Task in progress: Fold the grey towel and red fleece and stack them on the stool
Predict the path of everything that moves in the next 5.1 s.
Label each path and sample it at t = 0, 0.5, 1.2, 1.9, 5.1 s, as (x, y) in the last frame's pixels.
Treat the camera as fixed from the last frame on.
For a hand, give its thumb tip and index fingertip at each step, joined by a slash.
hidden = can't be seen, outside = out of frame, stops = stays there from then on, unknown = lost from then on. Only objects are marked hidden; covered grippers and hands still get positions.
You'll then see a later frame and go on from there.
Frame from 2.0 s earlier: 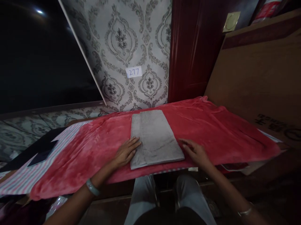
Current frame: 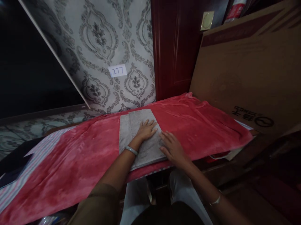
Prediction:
left hand: (157, 130)/(157, 123) (138, 139)/(141, 132) (124, 157)/(135, 151) (131, 159)/(136, 149) unknown
right hand: (160, 148)/(157, 139) (158, 156)/(153, 147) (168, 146)/(158, 139) (166, 152)/(159, 140) unknown

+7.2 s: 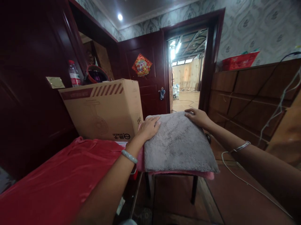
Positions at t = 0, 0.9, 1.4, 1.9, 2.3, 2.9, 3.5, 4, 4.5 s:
left hand: (160, 123)/(161, 118) (158, 129)/(156, 119) (149, 134)/(144, 123) (160, 134)/(152, 122) (156, 135)/(149, 120) (139, 145)/(134, 133) outside outside outside
right hand: (185, 113)/(184, 112) (173, 128)/(168, 117) (173, 126)/(168, 117) (174, 119)/(171, 117) (173, 120)/(170, 117) (158, 126)/(153, 118) outside outside outside

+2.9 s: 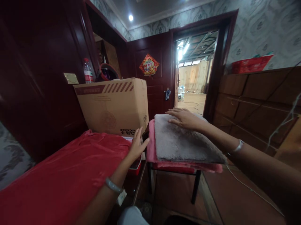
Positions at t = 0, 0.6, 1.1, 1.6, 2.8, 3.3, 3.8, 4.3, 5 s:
left hand: (147, 139)/(142, 127) outside outside outside unknown
right hand: (166, 121)/(162, 114) outside outside (66, 208)/(60, 205) (70, 219)/(65, 214) (69, 219)/(66, 212) (68, 218)/(67, 210) (35, 219)/(30, 222) (22, 221)/outside

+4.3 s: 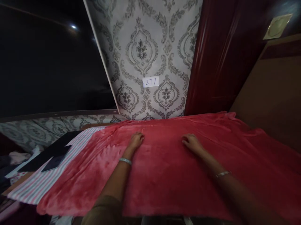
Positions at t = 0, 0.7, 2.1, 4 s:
red fleece: (165, 162) (165, 162) (164, 155) (160, 162)
left hand: (144, 139)/(144, 136) (142, 132)/(144, 134) (155, 134)/(153, 138) (101, 142)/(103, 142)
right hand: (183, 141)/(180, 139) (177, 134)/(174, 135) (175, 142)/(180, 143) (174, 144)/(180, 147)

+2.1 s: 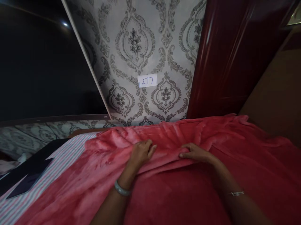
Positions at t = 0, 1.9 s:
red fleece: (165, 172) (160, 181)
left hand: (153, 146)/(150, 150) (86, 156)/(89, 156)

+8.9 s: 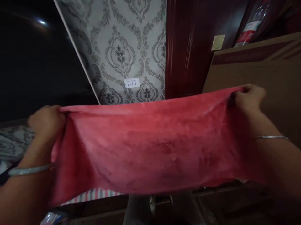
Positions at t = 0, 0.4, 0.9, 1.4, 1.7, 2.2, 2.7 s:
red fleece: (153, 145) (155, 139) (152, 138) (154, 137) (154, 137) (159, 136) (164, 142)
left hand: (69, 111)/(67, 113) (115, 129)/(114, 124) (123, 157)/(126, 149) (119, 158)/(125, 154) (122, 162)/(126, 155) (119, 165)/(127, 151) (130, 162)/(135, 157)
right hand: (237, 95)/(234, 90) (188, 119)/(186, 111) (176, 157)/(172, 147) (184, 148)/(178, 146) (183, 155)/(179, 145) (204, 139)/(197, 133) (194, 153)/(192, 149)

